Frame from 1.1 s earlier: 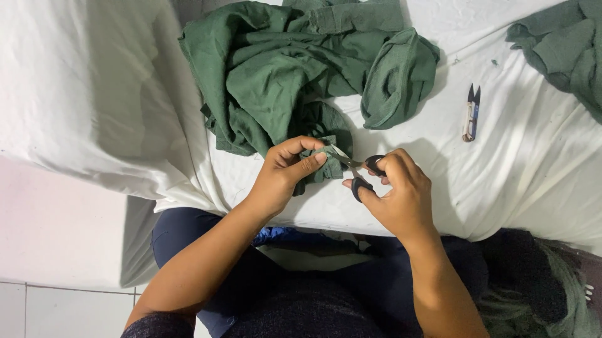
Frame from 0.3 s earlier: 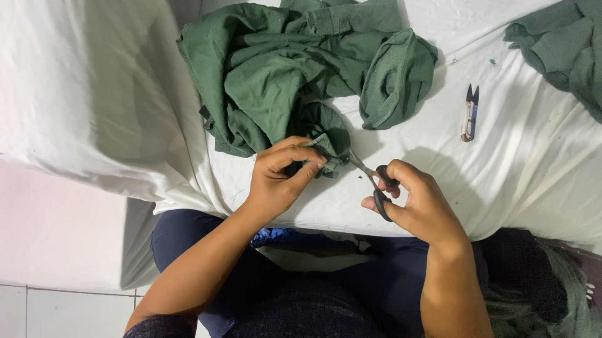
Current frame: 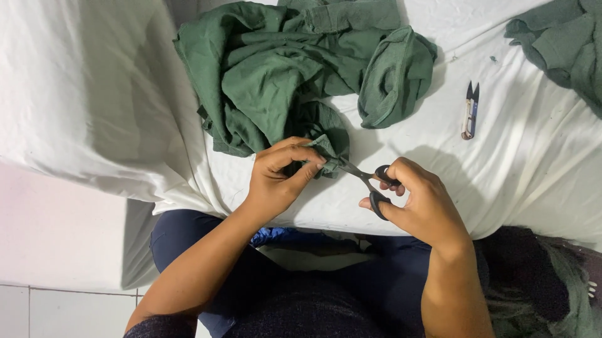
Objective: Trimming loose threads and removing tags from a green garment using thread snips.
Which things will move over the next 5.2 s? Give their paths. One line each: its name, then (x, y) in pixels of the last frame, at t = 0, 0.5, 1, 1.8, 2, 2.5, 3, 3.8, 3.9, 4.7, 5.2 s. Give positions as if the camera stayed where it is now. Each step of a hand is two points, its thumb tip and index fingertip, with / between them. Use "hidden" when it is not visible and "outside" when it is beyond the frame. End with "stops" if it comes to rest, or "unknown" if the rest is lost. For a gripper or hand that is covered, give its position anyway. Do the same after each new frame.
black-handled scissors: (368, 180) (362, 180) (368, 178) (362, 181) (362, 181) (359, 182) (356, 183) (353, 181) (352, 181) (370, 167) (366, 167)
left hand: (321, 161)/(323, 160) (324, 165)/(324, 164) (323, 164)/(322, 162) (323, 165)/(319, 157) (324, 167)/(319, 158) (323, 165)/(317, 157) (322, 166)/(317, 157) (320, 163)/(314, 156) (319, 162)/(314, 156) (334, 180)/(332, 157) (332, 161)/(337, 158)
right hand: (367, 200)/(383, 189) (362, 196)/(381, 189) (368, 198)/(384, 183) (362, 197)/(378, 187) (361, 193)/(377, 187) (357, 193)/(371, 190) (352, 197)/(365, 188) (347, 199)/(365, 197) (347, 199)/(364, 197) (343, 169)/(364, 163) (339, 173)/(358, 168)

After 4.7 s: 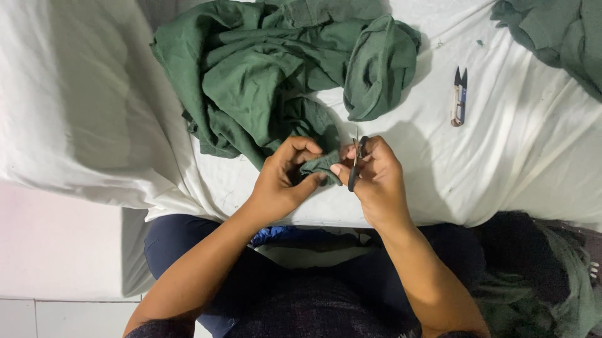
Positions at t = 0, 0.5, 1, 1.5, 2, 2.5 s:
left hand: (323, 174)/(318, 151) (319, 156)/(324, 152) (307, 152)/(312, 146) (306, 150)/(311, 147) (303, 150)/(311, 150) (299, 149)/(307, 151)
right hand: (331, 163)/(352, 155) (328, 167)/(346, 161) (355, 176)/(368, 165) (361, 168)/(372, 169) (350, 173)/(373, 165) (352, 171)/(375, 163)

